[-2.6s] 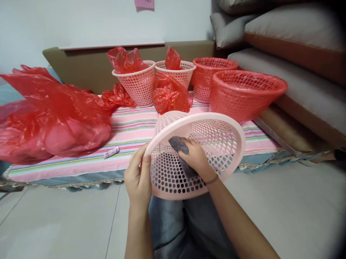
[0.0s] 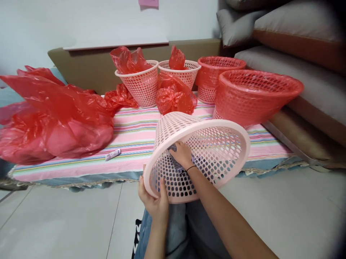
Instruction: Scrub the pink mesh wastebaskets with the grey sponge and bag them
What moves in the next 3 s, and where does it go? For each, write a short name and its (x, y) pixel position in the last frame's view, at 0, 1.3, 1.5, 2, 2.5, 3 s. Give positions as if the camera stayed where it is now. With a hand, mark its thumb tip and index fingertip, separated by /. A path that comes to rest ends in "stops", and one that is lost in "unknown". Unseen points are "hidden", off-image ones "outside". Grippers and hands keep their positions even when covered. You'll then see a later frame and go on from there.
pink mesh wastebasket: (195, 155) (198, 162) (197, 161) (199, 160) (197, 161) (197, 159)
grey sponge: (176, 154) (178, 160) (179, 169) (193, 223) (182, 159) (181, 159)
left hand: (162, 179)/(137, 176) (157, 184)/(150, 174) (156, 183)/(148, 174) (159, 183)/(139, 175) (160, 183)/(138, 175) (160, 182)/(145, 171)
right hand: (171, 149)/(173, 143) (173, 156)/(173, 148) (176, 165)/(174, 155) (203, 237)/(188, 206) (178, 154)/(178, 145) (172, 154)/(173, 145)

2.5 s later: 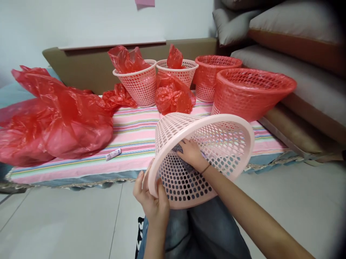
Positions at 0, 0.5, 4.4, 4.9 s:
left hand: (162, 179)/(141, 171) (163, 178)/(148, 167) (158, 182)/(151, 168) (157, 181)/(151, 168)

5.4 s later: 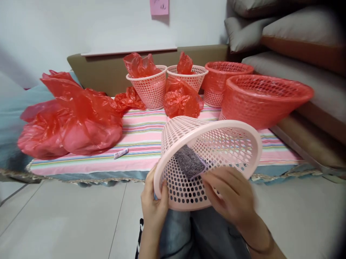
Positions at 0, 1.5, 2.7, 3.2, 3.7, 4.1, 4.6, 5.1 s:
grey sponge: (189, 161) (199, 185) (228, 200) (218, 198) (220, 194) (219, 197) (210, 205) (217, 202)
left hand: (165, 180)/(159, 165) (164, 180)/(158, 167) (194, 188)/(177, 171) (197, 199)/(197, 203) (202, 195)/(195, 185) (203, 199)/(196, 200) (193, 194)/(171, 165) (196, 204)/(192, 182)
right hand: (198, 182)/(192, 173) (208, 216)/(192, 194) (248, 215)/(241, 200) (236, 204)/(235, 187) (244, 204)/(240, 196) (241, 206)/(235, 196) (260, 198)/(222, 194) (244, 207)/(231, 191)

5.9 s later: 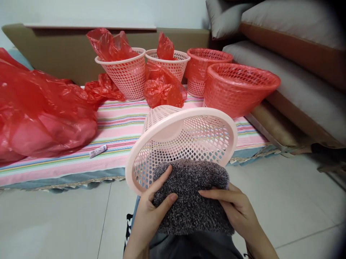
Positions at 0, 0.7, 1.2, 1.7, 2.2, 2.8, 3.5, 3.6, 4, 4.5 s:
grey sponge: (192, 196) (194, 185) (198, 198) (201, 194) (200, 184) (200, 140) (173, 159) (174, 162) (175, 160) (178, 175)
left hand: (176, 191)/(168, 168) (173, 194)/(171, 178) (164, 202)/(172, 196) (178, 189)/(169, 169) (181, 185)/(173, 174) (149, 175)/(117, 164) (149, 177)/(137, 166) (150, 178)/(139, 165) (149, 178)/(140, 165) (148, 179)/(137, 165)
right hand: (214, 190)/(201, 190) (212, 193)/(211, 176) (217, 201)/(218, 197) (215, 192)/(208, 179) (214, 183)/(207, 179) (203, 147)/(204, 134) (164, 152)/(163, 143) (164, 154)/(166, 144) (165, 157)/(166, 145) (171, 176)/(165, 159)

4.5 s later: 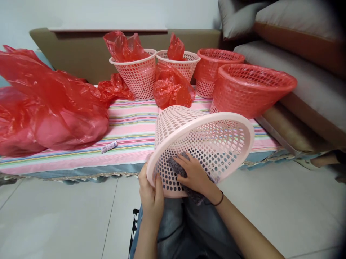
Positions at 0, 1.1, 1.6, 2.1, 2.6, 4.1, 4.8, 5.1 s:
pink mesh wastebasket: (197, 149) (196, 149) (196, 149) (197, 148) (191, 146) (191, 145) (193, 146) (195, 145)
grey sponge: (185, 173) (188, 180) (186, 147) (181, 149) hidden (172, 144) (182, 182) (196, 176)
left hand: (158, 173)/(148, 159) (158, 174)/(147, 160) (160, 174)/(150, 159) (170, 176)/(149, 165) (168, 172)/(152, 156) (155, 161)/(149, 147) (155, 165)/(149, 152) (160, 165)/(153, 150)
right hand: (178, 173)/(173, 157) (184, 182)/(179, 164) (180, 140)/(180, 127) (170, 148)/(177, 136) unknown

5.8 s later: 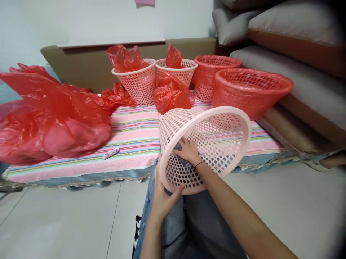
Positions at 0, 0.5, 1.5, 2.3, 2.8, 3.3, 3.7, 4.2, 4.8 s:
pink mesh wastebasket: (201, 147) (193, 154) (194, 155) (195, 150) stops
grey sponge: (184, 155) (172, 158) (184, 152) (175, 152) (182, 186) (201, 182) (185, 148) (182, 151) (181, 151)
left hand: (183, 184)/(165, 160) (163, 180)/(149, 167) (158, 179)/(146, 169) (164, 176)/(143, 171) (159, 177)/(140, 171) (162, 179)/(146, 171) (160, 181)/(141, 174) (160, 180)/(146, 173) (157, 183)/(151, 178)
right hand: (174, 150)/(177, 139) (165, 154)/(166, 144) (179, 151)/(178, 139) (169, 147)/(171, 139) (182, 193)/(174, 172) (197, 176)/(194, 161) (181, 145)/(181, 135) (173, 151)/(177, 141) (173, 151)/(177, 141)

